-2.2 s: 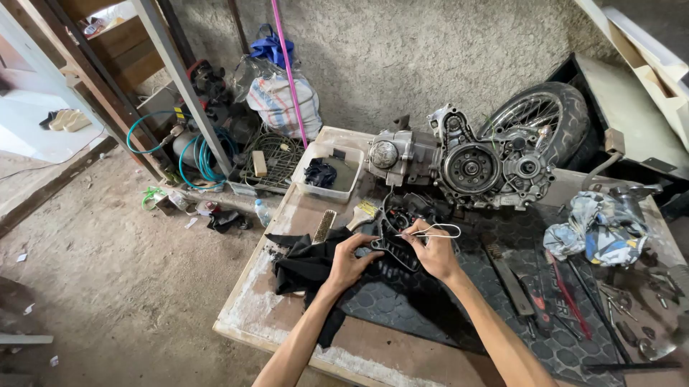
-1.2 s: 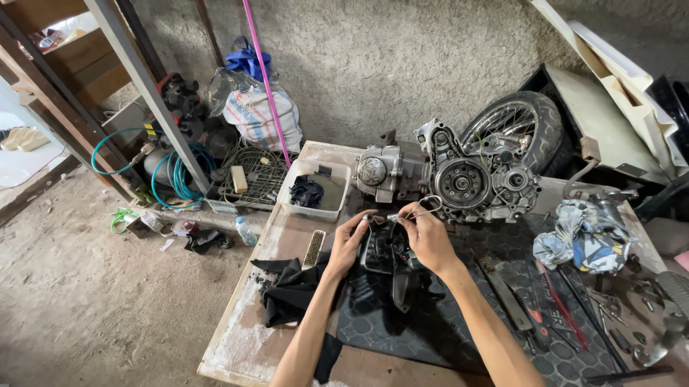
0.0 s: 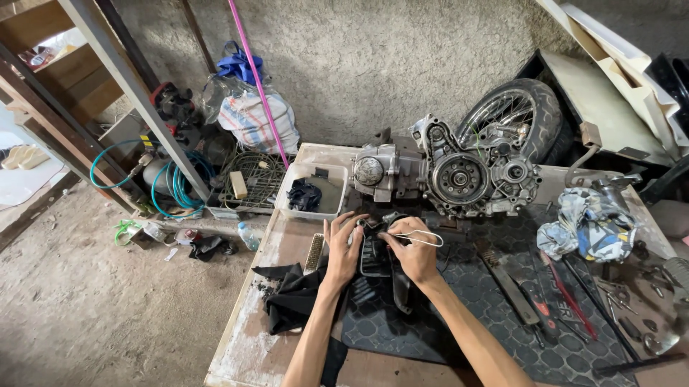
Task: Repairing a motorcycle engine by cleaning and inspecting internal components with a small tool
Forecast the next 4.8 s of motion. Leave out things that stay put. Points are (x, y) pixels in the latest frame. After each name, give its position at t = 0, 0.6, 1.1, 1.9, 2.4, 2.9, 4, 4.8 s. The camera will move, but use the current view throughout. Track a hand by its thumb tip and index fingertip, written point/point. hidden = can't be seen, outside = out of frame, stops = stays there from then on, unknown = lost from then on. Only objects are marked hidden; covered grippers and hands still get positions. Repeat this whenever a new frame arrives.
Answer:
looped metal wire scraper tool: (415, 238) (398, 248) (402, 252) (398, 214) (402, 219) (400, 219) (399, 217) (398, 238)
right hand: (381, 232)/(390, 235) (375, 239)/(376, 242) (371, 238)/(378, 246) (376, 228)/(379, 226) (372, 230)/(376, 230) (375, 229)/(378, 230) (380, 230)/(383, 228) (379, 233)/(379, 238)

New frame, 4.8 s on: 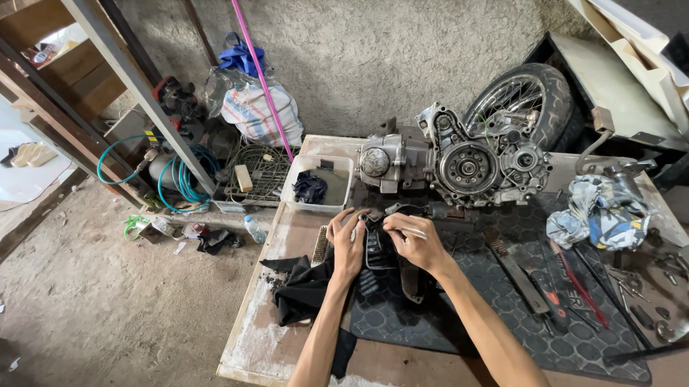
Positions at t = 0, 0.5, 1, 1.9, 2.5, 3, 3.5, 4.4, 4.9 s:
looped metal wire scraper tool: (406, 231) (401, 228) (400, 232) (399, 235) (396, 232) (393, 224) (398, 213) (396, 218) (394, 223)
right hand: (386, 226)/(387, 232) (384, 233)/(385, 238) (385, 233)/(387, 240) (387, 237)/(390, 246) (385, 236)/(389, 244) (381, 231)/(383, 236) (382, 230)/(382, 228) (383, 230)/(381, 233) (385, 235)/(386, 239)

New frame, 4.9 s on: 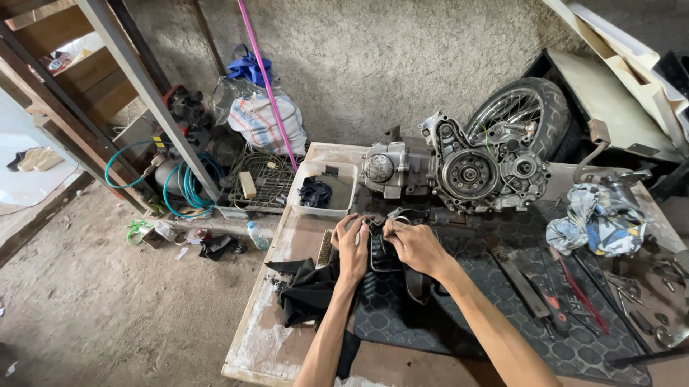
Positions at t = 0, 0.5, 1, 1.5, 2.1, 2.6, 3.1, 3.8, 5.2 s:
black engine side cover with stator coils: (398, 253) (398, 253) (398, 253) (397, 253) (398, 253) (397, 253) (397, 253) (400, 251) (434, 262)
looped metal wire scraper tool: (397, 226) (397, 229) (398, 227) (392, 228) (402, 233) (398, 226) (395, 226) (457, 210) (478, 224)
left hand: (363, 227)/(370, 220) (363, 227)/(370, 220) (362, 228)/(371, 220) (363, 228)/(371, 221) (362, 228)/(370, 222) (362, 228)/(369, 221) (362, 228)/(368, 221) (361, 227)/(368, 221) (388, 251)/(393, 250)
right hand: (388, 237)/(389, 241) (389, 241)/(390, 246) (388, 240)/(390, 243) (386, 246)/(393, 251) (388, 232)/(391, 241) (384, 231)/(386, 237) (386, 234)/(386, 240) (434, 226)/(433, 222) (469, 234)/(458, 235)

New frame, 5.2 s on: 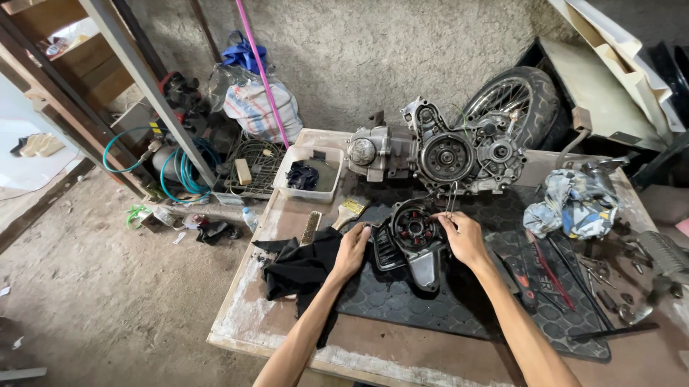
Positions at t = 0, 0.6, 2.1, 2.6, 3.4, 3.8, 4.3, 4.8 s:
black engine side cover with stator coils: (409, 241) (408, 232) (413, 230) (406, 232) (387, 214) (389, 210) (392, 207) (396, 208)
looped metal wire scraper tool: (450, 204) (456, 209) (463, 240) (446, 239) (449, 207) (474, 199) (456, 209) (454, 211)
left hand: (366, 230)/(372, 230) (375, 237)/(360, 246) (393, 228)/(383, 225) (388, 215)/(383, 192) (366, 195)/(360, 182) (383, 211)/(374, 176) (374, 205)/(375, 189) (386, 248)/(394, 183)
right hand: (441, 214)/(432, 215) (445, 205)/(438, 215) (459, 241)/(453, 245) (445, 242)/(438, 242) (442, 199)/(430, 199) (438, 207)/(435, 201) (433, 213)/(432, 210) (435, 213)/(435, 210)

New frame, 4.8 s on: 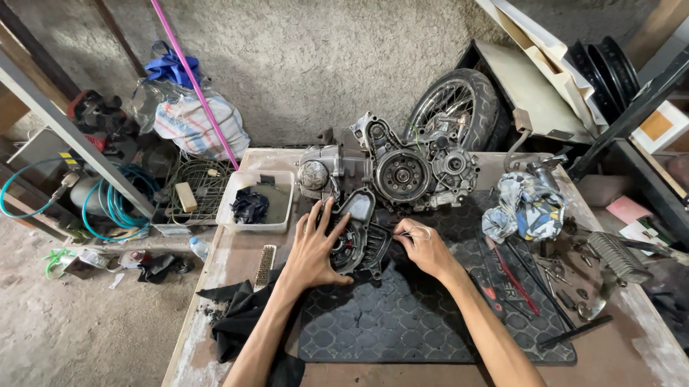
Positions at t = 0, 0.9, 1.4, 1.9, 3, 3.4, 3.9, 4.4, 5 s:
looped metal wire scraper tool: (415, 233) (413, 238) (419, 240) (413, 243) (411, 256) (412, 252) (409, 258) (413, 257) (412, 247)
left hand: (349, 286)/(349, 215) (335, 287)/(348, 220) (343, 288)/(347, 217) stops

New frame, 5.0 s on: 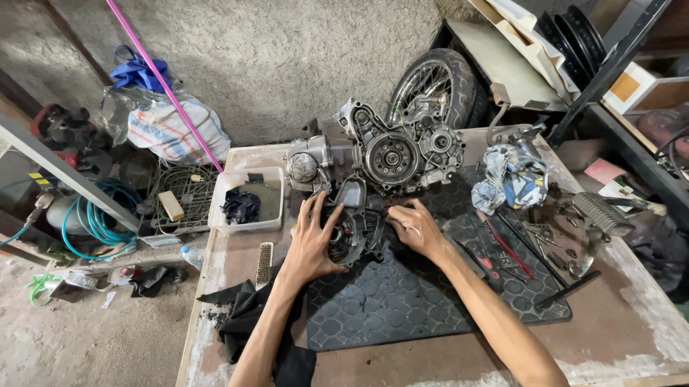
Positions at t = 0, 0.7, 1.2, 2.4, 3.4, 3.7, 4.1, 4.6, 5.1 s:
looped metal wire scraper tool: (408, 229) (412, 236) (409, 234) (407, 243) (405, 244) (405, 244) (412, 222) (412, 214) (401, 220)

